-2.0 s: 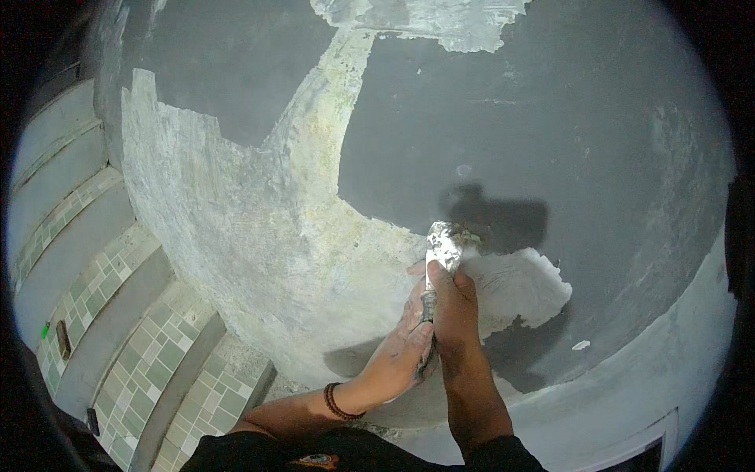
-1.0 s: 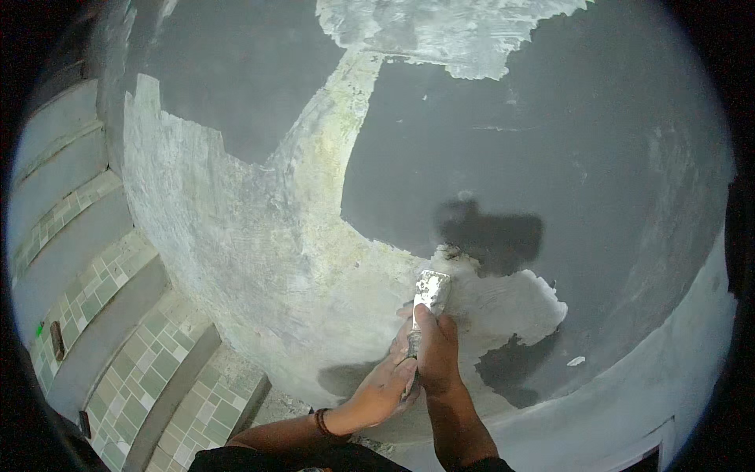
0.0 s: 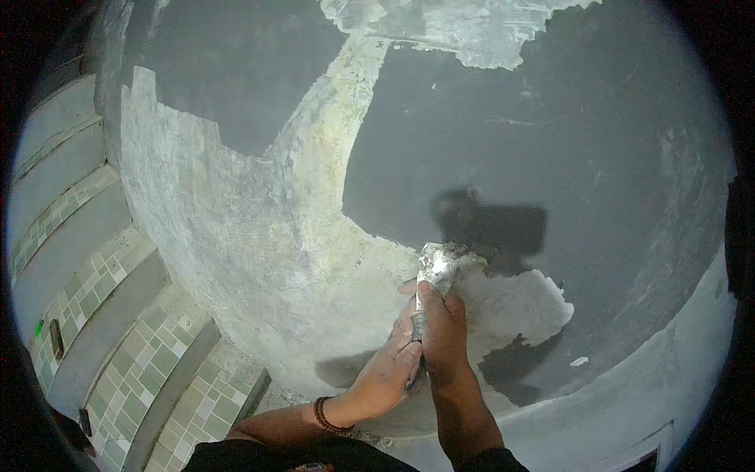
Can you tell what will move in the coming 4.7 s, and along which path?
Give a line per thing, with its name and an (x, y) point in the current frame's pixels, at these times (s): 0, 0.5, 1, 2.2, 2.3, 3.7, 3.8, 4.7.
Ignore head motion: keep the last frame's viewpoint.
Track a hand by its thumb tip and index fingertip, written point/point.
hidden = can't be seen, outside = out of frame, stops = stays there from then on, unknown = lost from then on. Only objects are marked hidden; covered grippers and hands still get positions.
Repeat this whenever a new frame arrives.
metal putty knife with dark handle: (423, 302) (416, 318) (412, 313) (482, 386) (487, 389) (513, 387) stops
left hand: (415, 354)/(418, 325) (408, 355)/(406, 327) (404, 354)/(409, 360) (443, 348)/(446, 323) (448, 338)/(456, 311) (458, 271)/(490, 266) (456, 279)/(486, 273) (450, 251)/(455, 239)
right hand: (423, 291)/(401, 297) (410, 306)/(397, 304) (410, 294)/(391, 298) (470, 388)/(463, 383) (473, 391)/(469, 386) (508, 382)/(514, 376) stops

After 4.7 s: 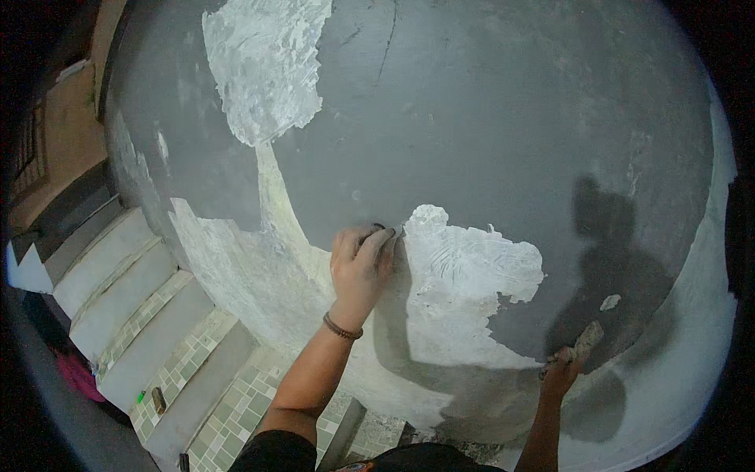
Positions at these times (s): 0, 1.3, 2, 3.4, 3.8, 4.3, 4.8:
metal putty knife with dark handle: (576, 353) (574, 353) (681, 272) (701, 152) (532, 200) (529, 207) (529, 208)
left hand: (392, 242)/(385, 232) (494, 299)/(482, 255) (455, 294)/(423, 260) (476, 268)/(450, 223) (477, 281)/(455, 237) (489, 291)/(473, 246) (461, 281)/(442, 241)
right hand: (566, 351)/(574, 345) (565, 354)/(566, 351) (674, 286)/(689, 249) (699, 168)/(706, 147) (556, 206)/(548, 171) (550, 207)/(552, 174) (547, 209)/(552, 175)

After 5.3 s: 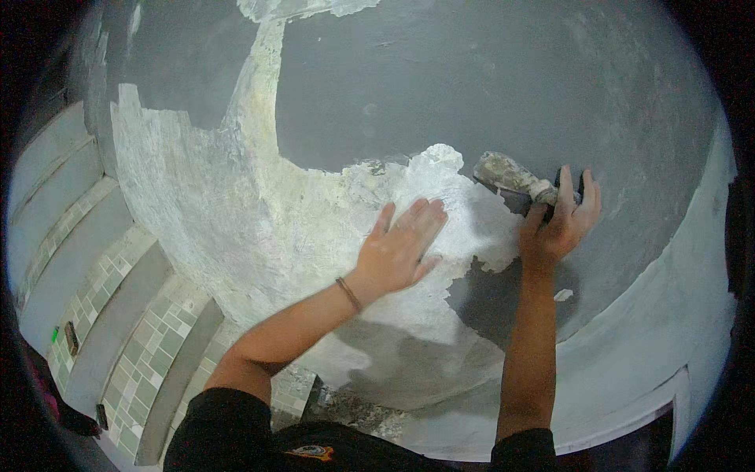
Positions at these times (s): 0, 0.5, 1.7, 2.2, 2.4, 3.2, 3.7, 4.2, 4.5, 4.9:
metal putty knife with dark handle: (532, 186) (526, 194) (439, 234) (424, 272) (428, 264) stops
left hand: (435, 252)/(434, 204) (405, 203)/(399, 154) (387, 195)/(377, 145) (378, 195)/(358, 147) (368, 189)/(342, 144) (394, 160)/(393, 141) (434, 176)/(440, 164) (448, 180)/(455, 166) stops
right hand: (547, 194)/(563, 167) (542, 198)/(560, 178) (455, 204)/(461, 189) (426, 234)/(431, 217) stops

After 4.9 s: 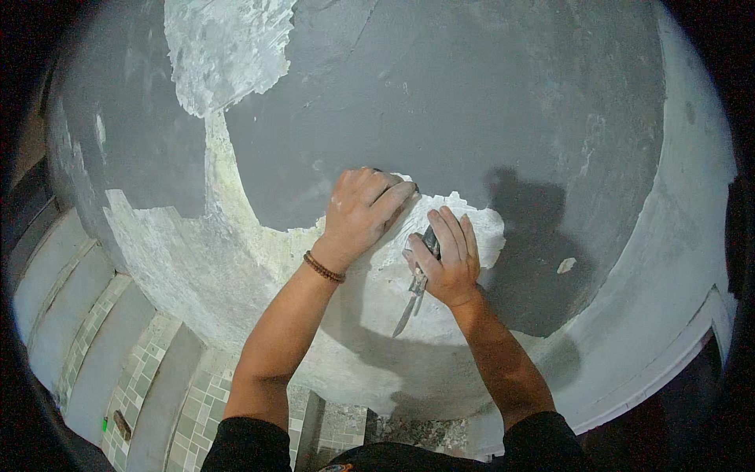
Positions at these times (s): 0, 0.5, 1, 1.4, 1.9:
metal putty knife with dark handle: (419, 283) (418, 283) (417, 281) (417, 284) (459, 297)
right hand: (410, 253)/(412, 241) (410, 253)/(412, 240) (410, 254)/(411, 241) (409, 258)/(413, 240) (450, 330)/(459, 317)

